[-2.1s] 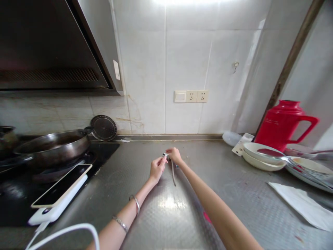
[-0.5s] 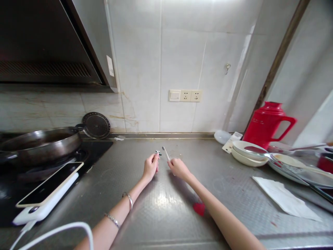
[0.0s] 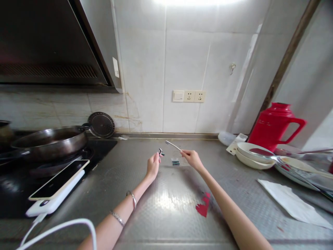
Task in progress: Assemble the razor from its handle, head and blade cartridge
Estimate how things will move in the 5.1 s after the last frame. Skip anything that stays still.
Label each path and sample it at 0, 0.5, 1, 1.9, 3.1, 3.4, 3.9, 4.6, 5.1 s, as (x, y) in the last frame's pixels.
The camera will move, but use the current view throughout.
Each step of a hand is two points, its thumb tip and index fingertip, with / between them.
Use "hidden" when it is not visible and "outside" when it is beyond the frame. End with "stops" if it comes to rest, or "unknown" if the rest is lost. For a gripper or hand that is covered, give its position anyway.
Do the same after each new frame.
left hand: (159, 153)/(162, 158) (165, 157)/(164, 158) (165, 158)/(168, 160) (166, 158)/(168, 161) (166, 158)/(168, 160) (166, 157)/(168, 160) (166, 157)/(167, 160) (166, 156)/(167, 160) (167, 158)/(169, 162)

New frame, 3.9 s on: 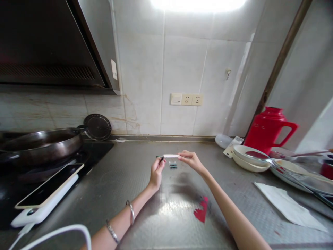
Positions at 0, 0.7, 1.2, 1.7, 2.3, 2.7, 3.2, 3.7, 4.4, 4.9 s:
white toothbrush: (175, 156) (175, 156) (176, 155) (175, 155) (178, 155) (177, 157) (180, 147) (178, 151) (174, 162) (172, 160)
right hand: (179, 158)/(176, 158) (179, 157)/(176, 157) (180, 156)/(177, 157) (180, 157)/(176, 157) (181, 157)/(178, 157) (181, 158)/(178, 156) (184, 154)/(182, 149) (181, 157)/(181, 155) (175, 170)/(173, 163) (174, 172)/(173, 163)

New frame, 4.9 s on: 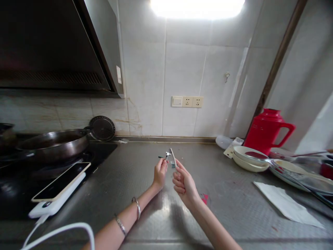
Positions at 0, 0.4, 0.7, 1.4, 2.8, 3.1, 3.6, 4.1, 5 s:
white toothbrush: (174, 159) (177, 160) (177, 161) (175, 167) (174, 165) (173, 164) (166, 171) (182, 147) (180, 159)
right hand: (176, 169)/(175, 162) (179, 172)/(177, 164) (178, 173)/(178, 165) (177, 173)/(176, 166) (175, 175)/(174, 168) (172, 175)/(173, 167) (168, 177)/(168, 169) (184, 147)/(181, 157) (183, 157)/(189, 169)

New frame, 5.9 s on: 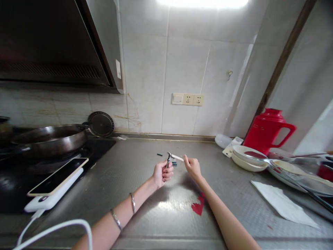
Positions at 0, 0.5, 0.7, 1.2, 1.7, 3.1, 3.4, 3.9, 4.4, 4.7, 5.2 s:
black and silver razor handle: (168, 162) (169, 163) (171, 163) (168, 158) (166, 158) (166, 157) (167, 159) (167, 156) (165, 154) stops
white toothbrush: (181, 159) (185, 158) (183, 158) (187, 154) (178, 154) (181, 156) (179, 155) (188, 145) (172, 156) (170, 162) (170, 158)
right hand: (184, 156)/(187, 168) (189, 155)/(191, 166) (187, 155)/(189, 166) (192, 153)/(195, 162) (187, 150)/(189, 159) (187, 151)/(193, 159) (187, 149)/(192, 159) (191, 147)/(191, 157) (174, 164)/(173, 164) (172, 168)/(172, 169) (169, 167)/(172, 171)

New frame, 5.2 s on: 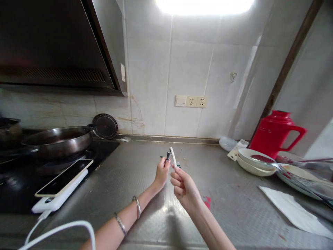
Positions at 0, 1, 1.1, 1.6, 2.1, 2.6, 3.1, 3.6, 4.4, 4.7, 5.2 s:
white toothbrush: (174, 161) (168, 172) (175, 162) (175, 163) (182, 146) (174, 157) (176, 157) (178, 157) (177, 155) (180, 155) (190, 148)
left hand: (170, 160)/(169, 165) (171, 161)/(170, 165) (171, 161)/(171, 165) (171, 160)/(171, 164) (169, 160)/(168, 164) (169, 164)/(168, 165) (170, 162)/(169, 165) (171, 161)/(170, 163) (171, 160)/(170, 163) (171, 160)/(170, 164) (168, 156)/(168, 158)
right hand: (174, 171)/(176, 175) (171, 176)/(172, 180) (174, 173)/(175, 176) (175, 172)/(176, 175) (182, 153)/(180, 156) (175, 154)/(179, 162) (177, 155)/(181, 163) (179, 155)/(184, 164) (178, 154)/(184, 163) (180, 154)/(185, 163) (189, 150)/(188, 155)

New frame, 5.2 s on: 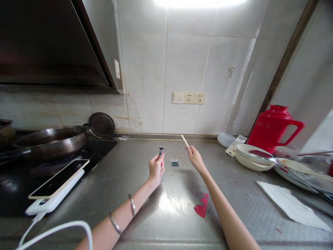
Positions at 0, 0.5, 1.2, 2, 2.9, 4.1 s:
white toothbrush: (187, 145) (178, 154) (171, 171) (170, 174) stops
teal and black razor blade cartridge: (175, 162) (175, 162) (175, 162) (175, 162) (174, 162) (169, 154)
right hand: (187, 147)/(185, 152) (178, 156)/(177, 163) (170, 169)/(172, 171) (180, 157)/(178, 158) (175, 162)/(174, 163) (173, 154)/(170, 156)

